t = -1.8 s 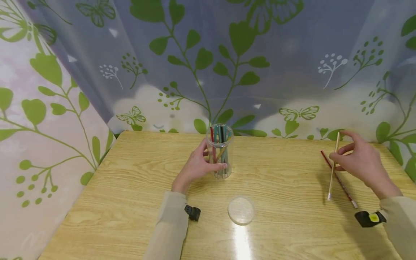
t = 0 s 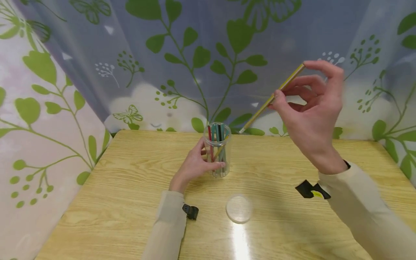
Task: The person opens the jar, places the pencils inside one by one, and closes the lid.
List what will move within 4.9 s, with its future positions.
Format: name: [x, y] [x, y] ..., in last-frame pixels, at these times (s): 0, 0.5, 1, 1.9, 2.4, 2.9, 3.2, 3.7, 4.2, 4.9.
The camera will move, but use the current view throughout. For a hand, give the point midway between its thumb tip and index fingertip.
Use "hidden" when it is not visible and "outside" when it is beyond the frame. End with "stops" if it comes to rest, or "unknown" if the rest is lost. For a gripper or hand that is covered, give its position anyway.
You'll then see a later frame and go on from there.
yellow pencil: [272, 98] [245, 98] [227, 122] [221, 148] [221, 149] [221, 152] [221, 152] [221, 152] [221, 152] hidden
right hand: [286, 82] [254, 83] [229, 102] [221, 129] [225, 132] [233, 133] [228, 137] [224, 142] [232, 138] [297, 143]

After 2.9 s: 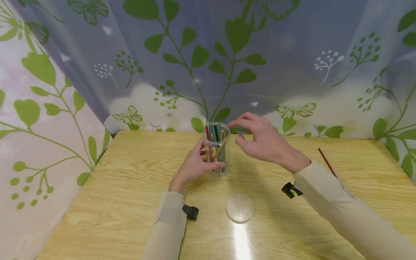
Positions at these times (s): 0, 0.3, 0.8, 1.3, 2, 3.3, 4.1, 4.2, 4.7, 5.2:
red pencil: [333, 173] [333, 173] [333, 173] [333, 173] [333, 173] [338, 177] [331, 159] [328, 156] [313, 142] [303, 125]
right hand: [232, 132] [227, 137] [223, 142] [231, 138] [297, 143] [324, 154] [321, 135] [320, 131] [310, 120] [304, 105]

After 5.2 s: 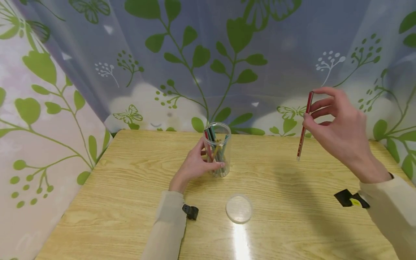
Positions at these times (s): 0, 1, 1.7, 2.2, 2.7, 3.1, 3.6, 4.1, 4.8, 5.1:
red pencil: [305, 126] [262, 101] [236, 115] [226, 127] [220, 139] [218, 145] [219, 149] [219, 149] [219, 149] hidden
right hand: [305, 105] [276, 87] [246, 100] [236, 113] [230, 124] [229, 129] [237, 135] [247, 162] [243, 197] [240, 206]

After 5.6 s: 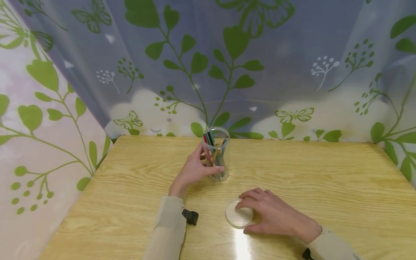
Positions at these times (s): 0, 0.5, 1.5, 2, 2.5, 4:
clear round plastic lid: [239, 214] [244, 207] [250, 145] [234, 135] [220, 134] [216, 137]
right hand: [238, 214] [243, 204] [250, 151] [236, 142] [223, 140] [217, 142]

